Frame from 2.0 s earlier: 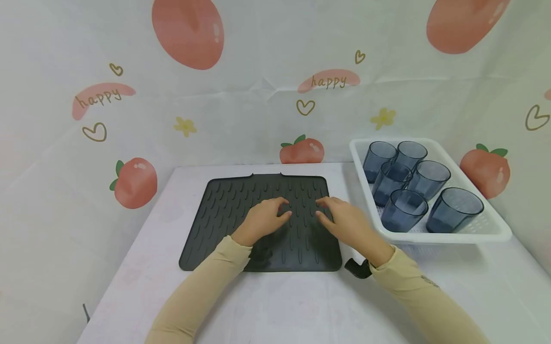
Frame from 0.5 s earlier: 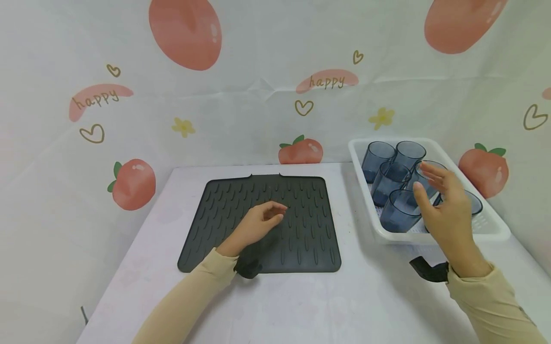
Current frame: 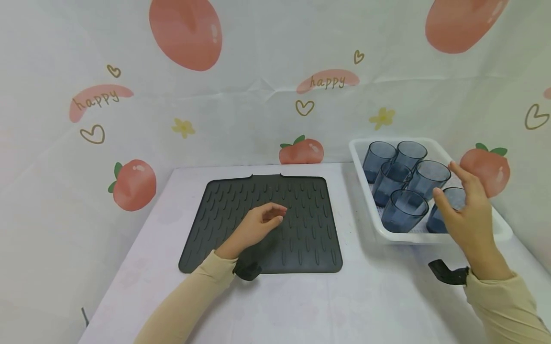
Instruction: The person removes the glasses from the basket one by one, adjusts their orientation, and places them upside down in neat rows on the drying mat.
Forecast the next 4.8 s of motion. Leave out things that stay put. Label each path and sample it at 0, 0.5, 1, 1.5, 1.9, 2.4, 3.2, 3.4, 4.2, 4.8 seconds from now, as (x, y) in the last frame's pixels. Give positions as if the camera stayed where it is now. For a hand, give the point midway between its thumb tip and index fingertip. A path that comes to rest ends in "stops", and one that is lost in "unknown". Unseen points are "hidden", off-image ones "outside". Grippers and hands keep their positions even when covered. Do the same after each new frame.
right hand: (445, 175) (452, 182) (457, 185) (464, 186) (463, 188) (458, 188) (455, 192) (456, 193) (453, 197) (456, 198)

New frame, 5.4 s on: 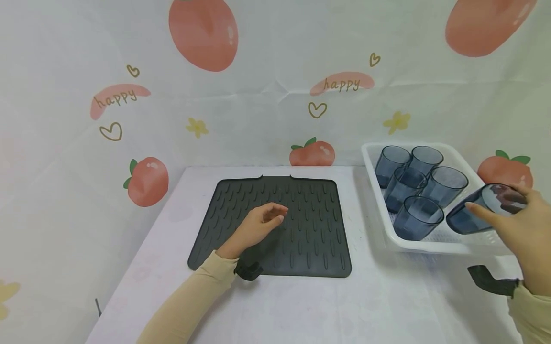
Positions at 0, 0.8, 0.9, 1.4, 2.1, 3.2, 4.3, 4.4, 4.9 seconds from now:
blue translucent drinking glass: (484, 209) (498, 191) (498, 188) (479, 181) (427, 186) (372, 205) (344, 215) (343, 215) (338, 217)
left hand: (283, 216) (283, 216) (283, 216) (283, 215) (286, 212) (294, 212) (309, 217) (310, 217) (314, 220)
right hand: (494, 195) (515, 178) (516, 175) (493, 170) (444, 179) (381, 200) (354, 211) (352, 211) (347, 213)

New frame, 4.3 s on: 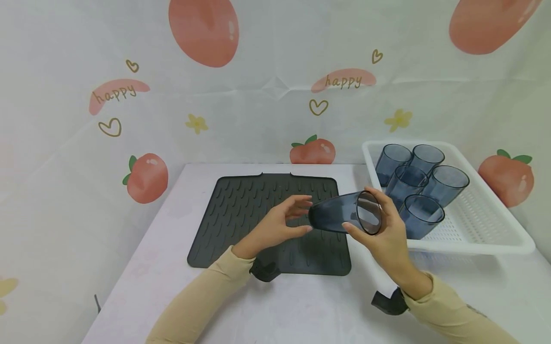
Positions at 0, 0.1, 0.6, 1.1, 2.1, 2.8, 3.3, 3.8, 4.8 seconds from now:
blue translucent drinking glass: (345, 213) (344, 213) (339, 215) (335, 215) (325, 215) (324, 212) (321, 210) (311, 204) (291, 192)
left hand: (310, 214) (311, 215) (315, 218) (317, 220) (309, 217) (305, 208) (305, 198) (302, 190) (286, 179)
right hand: (355, 209) (353, 209) (348, 210) (343, 210) (341, 215) (339, 217) (333, 221) (331, 229) (337, 248)

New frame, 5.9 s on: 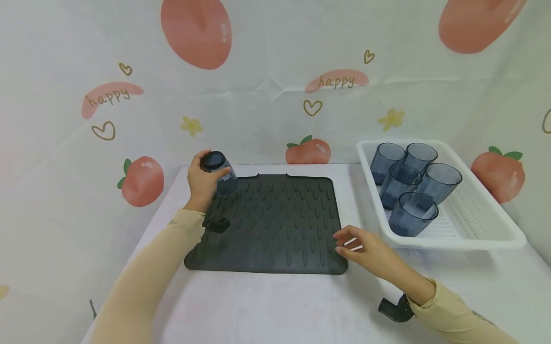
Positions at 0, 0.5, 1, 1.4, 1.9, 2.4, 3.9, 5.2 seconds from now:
left hand: (216, 159) (218, 162) (217, 164) (219, 166) stops
right hand: (333, 246) (335, 246) (336, 245) (336, 246) (333, 246) (330, 244) (395, 200) (411, 194)

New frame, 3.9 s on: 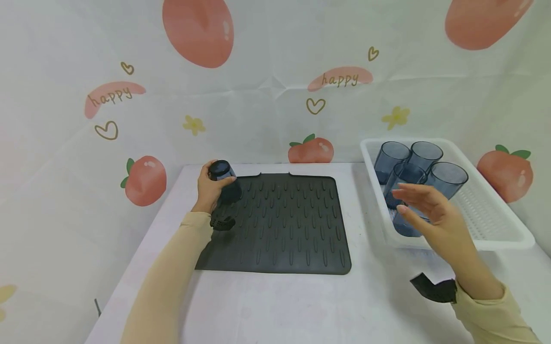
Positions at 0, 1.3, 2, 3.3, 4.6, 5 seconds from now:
right hand: (399, 200) (416, 194) (410, 195) (406, 199) (404, 206) (405, 207)

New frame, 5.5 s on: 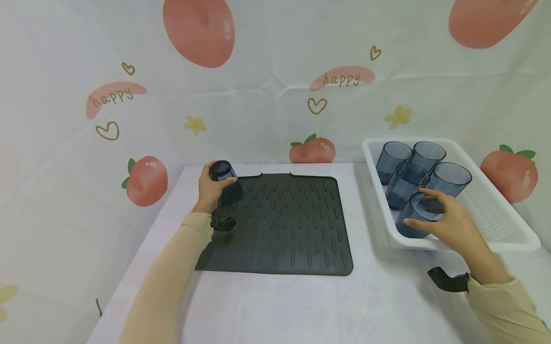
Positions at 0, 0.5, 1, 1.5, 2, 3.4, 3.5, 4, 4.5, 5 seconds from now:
blue translucent drinking glass: (419, 215) (423, 215) (432, 210) (443, 204) (447, 200) (410, 200) (407, 199) (393, 200) (377, 203) (366, 206)
left hand: (222, 170) (222, 170) (222, 170) (223, 169) (222, 169) (219, 158) (222, 159) (239, 168) (262, 181) (286, 195)
right hand: (412, 207) (419, 204) (435, 197) (453, 192) (459, 190) (422, 192) (419, 191) (405, 191) (390, 195) (377, 197)

